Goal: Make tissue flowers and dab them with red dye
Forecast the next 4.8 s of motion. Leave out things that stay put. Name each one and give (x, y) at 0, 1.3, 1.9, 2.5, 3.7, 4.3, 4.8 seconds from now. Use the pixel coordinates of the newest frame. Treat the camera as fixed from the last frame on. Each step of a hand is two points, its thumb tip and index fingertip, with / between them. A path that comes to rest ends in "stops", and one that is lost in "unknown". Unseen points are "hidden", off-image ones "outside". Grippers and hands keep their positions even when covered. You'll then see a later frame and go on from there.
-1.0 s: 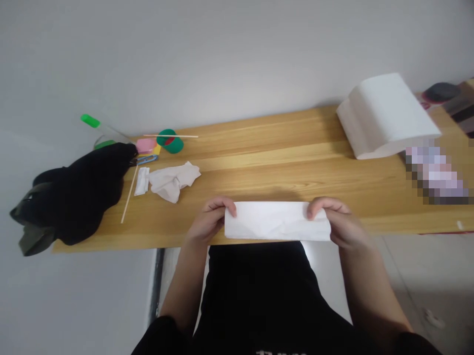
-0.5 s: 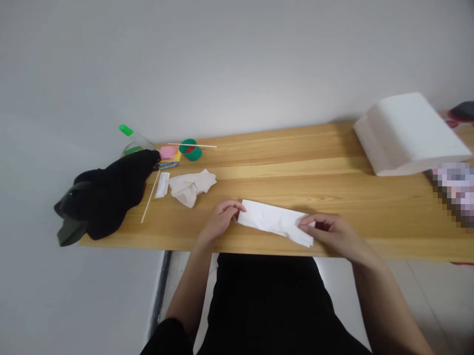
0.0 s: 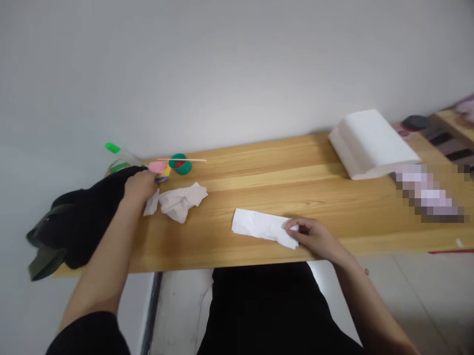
folded white tissue: (265, 227) (276, 225) (276, 225) (276, 225) (271, 226) (269, 224) (273, 225)
blue thread snips: (159, 179) (157, 179) (258, 247) (298, 248) (308, 221) (317, 231) (319, 241)
left hand: (158, 183)/(158, 179) (156, 184)/(153, 180) (246, 249)/(249, 247) (310, 272)/(308, 268) (246, 215)/(246, 211) (252, 218)/(251, 211) (257, 218)/(255, 211)
right hand: (286, 230)/(286, 231) (289, 231)/(286, 232) (307, 227)/(300, 226) (296, 243)/(293, 253) (301, 227)/(306, 231) (304, 237)/(319, 249) (303, 234)/(314, 250)

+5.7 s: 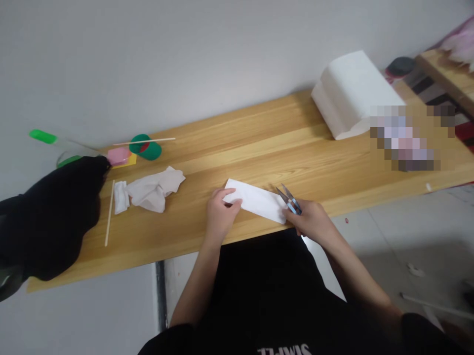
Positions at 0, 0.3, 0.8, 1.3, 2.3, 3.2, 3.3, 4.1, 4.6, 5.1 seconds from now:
folded white tissue: (256, 201) (256, 201) (257, 201) (256, 201) (271, 209) (260, 200) (261, 200) (266, 197) (268, 200) (267, 210)
blue thread snips: (292, 203) (291, 205) (292, 204) (267, 183) (288, 181) (284, 186) (284, 187) (289, 186) (289, 185) (293, 195)
left hand: (240, 200)/(236, 191) (239, 200)/(237, 190) (238, 201)/(234, 189) (255, 209)/(252, 201) (240, 192)/(268, 213) (274, 213)/(267, 187) (275, 214)/(265, 187) (267, 224)/(260, 186) (271, 228)/(258, 186) (258, 204)/(246, 186)
right hand: (285, 211)/(294, 220) (283, 213)/(292, 221) (285, 212)/(294, 220) (266, 188)/(269, 192) (267, 192)/(276, 191) (266, 194)/(268, 191) (267, 193)/(268, 191) (273, 189)/(278, 196) (274, 189)/(279, 196) (273, 197)/(276, 201)

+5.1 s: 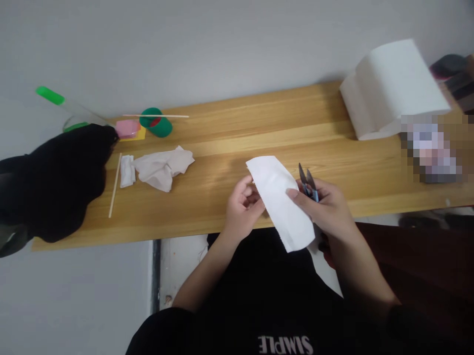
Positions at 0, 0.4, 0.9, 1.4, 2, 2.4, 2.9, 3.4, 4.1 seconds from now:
folded white tissue: (281, 202) (270, 196) (279, 208) (282, 209) (281, 207) (293, 221) (292, 233) (289, 230) (263, 202)
blue thread snips: (311, 190) (310, 208) (317, 211) (316, 212) (323, 213) (332, 218) (325, 211) (326, 185) (312, 189)
left hand: (272, 195)/(260, 176) (266, 200)/(239, 182) (249, 219)/(271, 202) (262, 209)/(267, 205) (261, 205)/(260, 191) (274, 217)/(278, 200) (295, 216)/(292, 224) (299, 219)/(296, 222) (263, 188)/(263, 191)
right hand: (288, 190)/(290, 195) (287, 210)/(295, 218) (292, 212)/(298, 219) (292, 215)/(299, 221) (301, 218)/(300, 207) (299, 216)/(302, 215) (300, 208)/(300, 208) (311, 181)/(300, 187) (300, 186)/(289, 201)

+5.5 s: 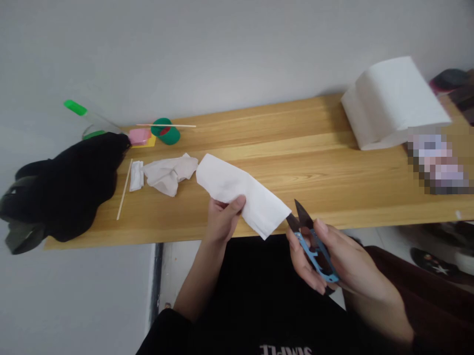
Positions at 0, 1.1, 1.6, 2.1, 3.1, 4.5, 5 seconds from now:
folded white tissue: (242, 193) (239, 197) (237, 196) (237, 196) (236, 198) (265, 206) (254, 189)
blue thread snips: (313, 245) outside outside outside outside (287, 193) (317, 237)
left hand: (245, 196)/(239, 184) (240, 198)/(235, 193) (238, 196)/(232, 193) (237, 196)/(232, 196) (236, 198)/(232, 197) (276, 218)/(269, 201) (261, 193)/(252, 185)
right hand: (311, 220)/(294, 252) (456, 166)/outside (452, 172)/outside unknown

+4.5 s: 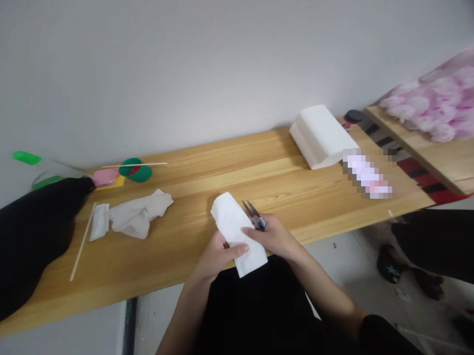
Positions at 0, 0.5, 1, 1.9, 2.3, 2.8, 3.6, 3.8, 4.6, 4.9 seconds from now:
folded white tissue: (238, 234) (226, 219) (225, 221) (222, 224) (221, 227) (216, 228) (215, 229) (215, 229) (221, 233) (222, 234)
blue thread snips: (256, 218) (281, 259) (273, 259) (274, 260) (274, 261) (278, 261) (279, 264) (279, 263) (278, 274) (282, 272)
left hand: (250, 244)/(244, 227) (231, 222)/(225, 214) (236, 226)/(227, 215) (233, 233)/(228, 225) (232, 237)/(226, 230) (232, 241)/(223, 233) (231, 242)/(220, 229) (232, 245)/(221, 223) (238, 248)/(226, 236) (239, 248)/(227, 236)
right hand: (242, 228)/(249, 231) (279, 241)/(265, 262) (270, 235)/(257, 260) (265, 235)/(260, 263) (266, 237)/(261, 265) (270, 240)/(269, 269) (269, 242)/(272, 270) (270, 242)/(271, 272) (268, 254)/(264, 279) (271, 249)/(267, 278)

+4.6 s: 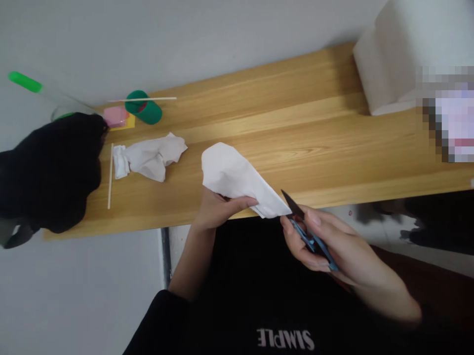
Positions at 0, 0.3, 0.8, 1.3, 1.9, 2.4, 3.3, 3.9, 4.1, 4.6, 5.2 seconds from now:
folded white tissue: (241, 181) (242, 183) (242, 182) (239, 182) (248, 182) (252, 175) (246, 170) (247, 174) stops
blue thread snips: (309, 232) (314, 231) (317, 230) (319, 230) (307, 220) (290, 222) (277, 178) (288, 163) (289, 162) (299, 176) (299, 176)
left hand: (259, 200)/(245, 186) (260, 200)/(246, 187) (260, 200)/(247, 187) (257, 198)/(244, 185) (260, 196)/(253, 185) (257, 195)/(249, 171) (241, 187)/(246, 163) (243, 188)/(252, 152) (242, 186)/(248, 148) stops
right hand: (301, 209)/(288, 234) (304, 205)/(292, 233) (306, 202)/(299, 232) (309, 202)/(300, 233) (296, 194)/(290, 222) (284, 199)/(274, 218) (278, 155)/(267, 180) (293, 171)/(292, 157) (291, 171)/(292, 159) (355, 168)/(367, 162) (396, 138)/outside

